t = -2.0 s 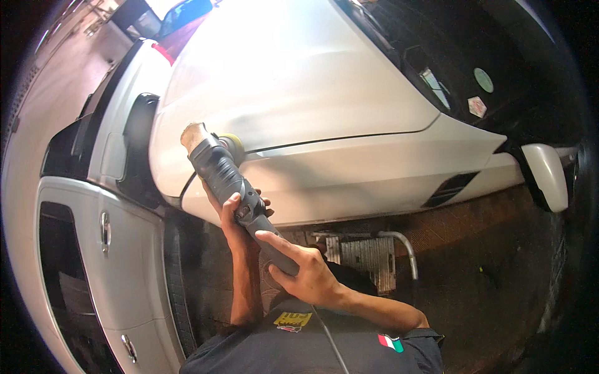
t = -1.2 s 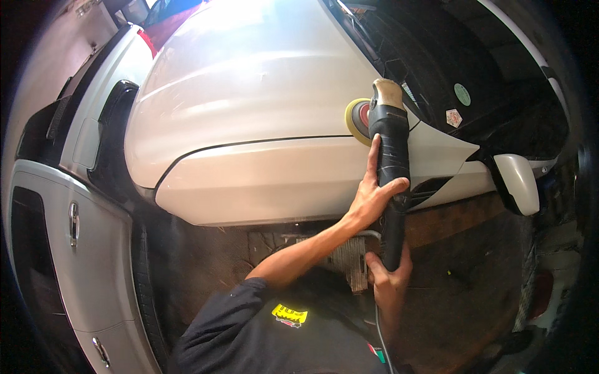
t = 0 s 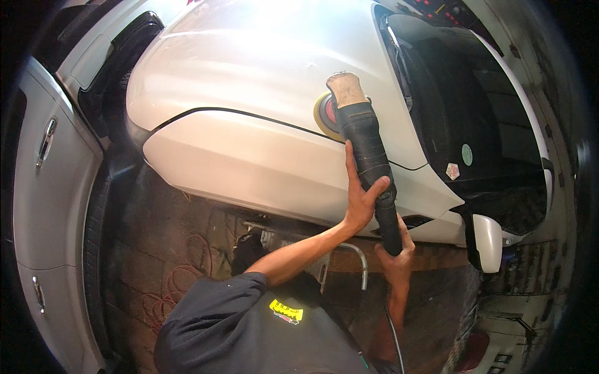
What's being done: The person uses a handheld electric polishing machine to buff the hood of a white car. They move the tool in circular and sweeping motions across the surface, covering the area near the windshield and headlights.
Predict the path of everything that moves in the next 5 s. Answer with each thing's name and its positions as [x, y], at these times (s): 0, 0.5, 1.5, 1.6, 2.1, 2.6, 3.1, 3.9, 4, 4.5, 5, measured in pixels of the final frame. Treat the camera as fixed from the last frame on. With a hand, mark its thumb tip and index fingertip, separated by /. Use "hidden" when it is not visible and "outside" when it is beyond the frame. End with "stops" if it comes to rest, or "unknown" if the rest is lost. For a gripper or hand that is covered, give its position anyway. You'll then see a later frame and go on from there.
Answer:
black electric polisher with yellow pad: [367, 152] [305, 127] [387, 176] [385, 174] [332, 153] [367, 157] [387, 162] [398, 159] [401, 158] [390, 157] [400, 172]
left hand: [383, 178]/[341, 141] [324, 141]/[279, 118] [391, 196]/[375, 147] [389, 196]/[373, 146] [335, 173]/[324, 130] [369, 173]/[365, 132] [388, 177]/[385, 135] [399, 174]/[396, 135] [401, 172]/[396, 132] [396, 160]/[386, 124] [401, 177]/[391, 143]
right hand: [377, 245]/[392, 211] [346, 210]/[351, 171] [341, 254]/[367, 231] [338, 253]/[365, 230] [271, 235]/[310, 210] [292, 217]/[333, 204] [313, 210]/[353, 203] [328, 204]/[369, 199] [332, 205]/[373, 199] [337, 207]/[375, 197] [350, 227]/[383, 217]

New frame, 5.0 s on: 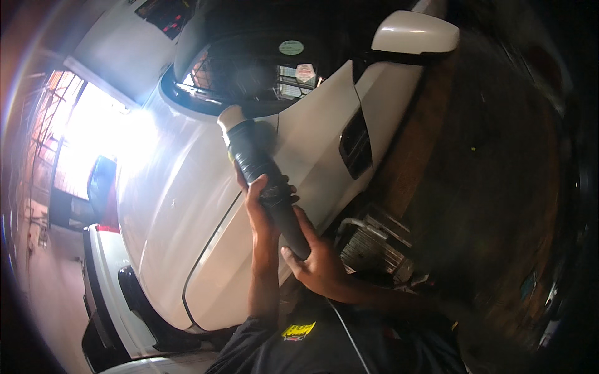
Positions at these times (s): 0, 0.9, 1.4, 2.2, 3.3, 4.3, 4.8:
black electric polisher with yellow pad: [258, 174] [235, 209] [241, 205] [232, 166] [153, 246] [218, 137] [165, 223]
left hand: [261, 177]/[241, 162] [241, 210]/[220, 210] [248, 204]/[226, 198] [250, 171]/[223, 163] [153, 248]/[149, 242] [231, 140]/[213, 135] [171, 223]/[160, 223]
right hand: [284, 252]/[298, 208] [287, 266]/[284, 224] [293, 269]/[286, 225] [280, 235]/[286, 206] [188, 266]/[173, 240] [246, 182]/[253, 153] [196, 249]/[188, 221]

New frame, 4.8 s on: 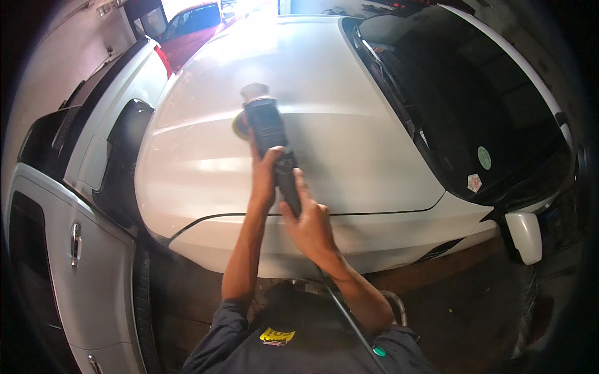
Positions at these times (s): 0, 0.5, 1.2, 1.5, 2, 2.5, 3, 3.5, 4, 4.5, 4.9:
black electric polisher with yellow pad: [271, 140] [261, 174] [402, 185] [416, 177] [378, 179] [256, 168] [205, 178] [146, 174] [129, 173] [131, 164] [202, 153]
left hand: [279, 149]/[253, 129] [272, 191]/[243, 168] [409, 203]/[386, 165] [424, 191]/[398, 162] [391, 208]/[364, 174] [274, 177]/[255, 147] [218, 185]/[232, 177] [151, 172]/[163, 166] [128, 165]/[135, 156] [131, 158]/[144, 149] [217, 155]/[229, 153]
right hand: [283, 203]/[301, 170] [290, 251]/[301, 207] [388, 256]/[417, 231] [404, 238]/[428, 220] [376, 240]/[399, 214] [285, 226]/[304, 193] [206, 233]/[227, 207] [150, 213]/[159, 185] [134, 194]/[137, 170] [138, 193]/[138, 172] [199, 200]/[208, 175]

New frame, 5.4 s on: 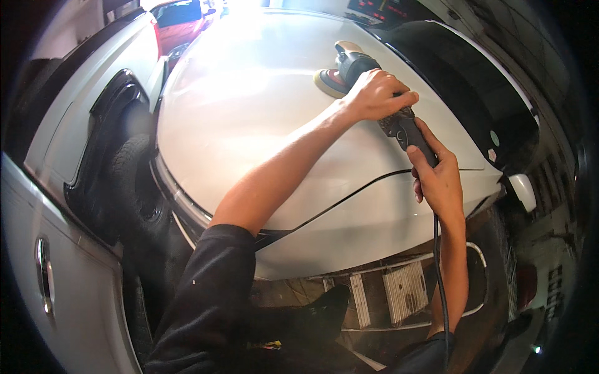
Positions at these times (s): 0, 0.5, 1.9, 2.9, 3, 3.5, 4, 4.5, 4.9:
black electric polisher with yellow pad: [382, 98] [259, 83] [225, 172] [208, 168] [192, 159] [178, 125] [170, 197] [212, 250] [258, 268]
left hand: [411, 99]/[403, 102] [263, 58]/[265, 58] [216, 159]/[210, 131] [209, 168]/[196, 137] [182, 161]/[188, 128] [171, 106]/[181, 89] [148, 187]/[176, 156] [182, 248]/[207, 198] [245, 286]/[249, 226]
right hand: [409, 146]/[415, 123] [303, 123]/[303, 87] [343, 220]/[306, 180] [328, 227]/[284, 196] [304, 214]/[256, 182] [238, 167]/[208, 126] [219, 289]/[205, 238] [248, 361]/[236, 322] [290, 357]/[286, 347]

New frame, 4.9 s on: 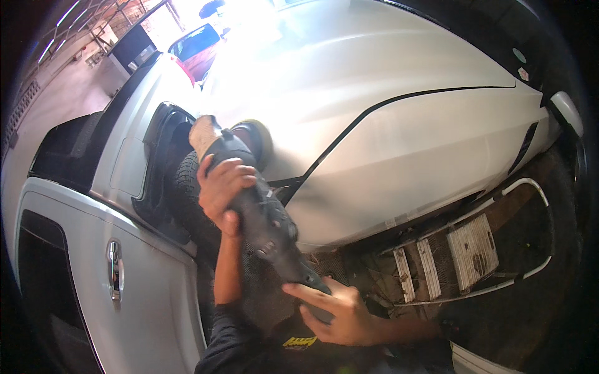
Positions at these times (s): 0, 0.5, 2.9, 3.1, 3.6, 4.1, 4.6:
black electric polisher with yellow pad: [253, 204] [284, 232] [314, 200] [289, 211] [265, 229] [272, 229] [270, 242]
left hand: [231, 211]/[252, 176] [288, 260]/[286, 216] [337, 227]/[336, 195] [315, 242]/[317, 212] [283, 254]/[282, 230] [304, 260]/[305, 235] [300, 270]/[302, 245]
right hand: [304, 308]/[284, 284] [362, 299]/[349, 277] [351, 268]/[366, 258] [329, 273]/[350, 262] [311, 281]/[329, 265] [321, 285]/[334, 268] [317, 295]/[329, 281]

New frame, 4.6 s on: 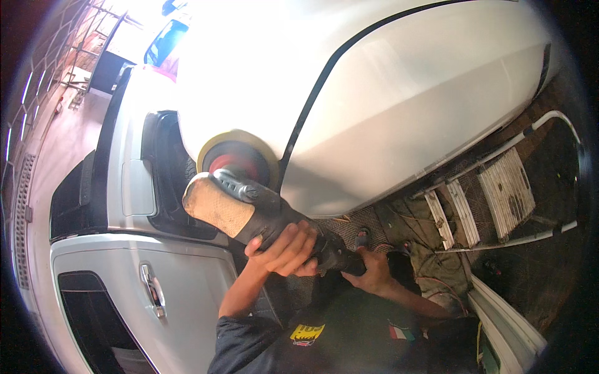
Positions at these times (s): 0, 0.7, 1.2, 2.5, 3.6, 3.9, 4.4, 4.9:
black electric polisher with yellow pad: [279, 229] [312, 220] [311, 183] [300, 217] [339, 133] [358, 111] [341, 111] [293, 127]
left hand: [311, 260]/[309, 230] [352, 266]/[351, 228] [365, 242]/[353, 186] [335, 272]/[318, 210] [398, 168]/[371, 146] [417, 141]/[391, 128] [404, 121]/[375, 115] [344, 134]/[331, 127]
right hand: [345, 270]/[354, 253] [376, 274]/[389, 253] [375, 255]/[390, 231] [366, 269]/[388, 238] [416, 208]/[435, 191] [435, 175]/[453, 154] [440, 154]/[458, 134] [404, 173]/[440, 148]

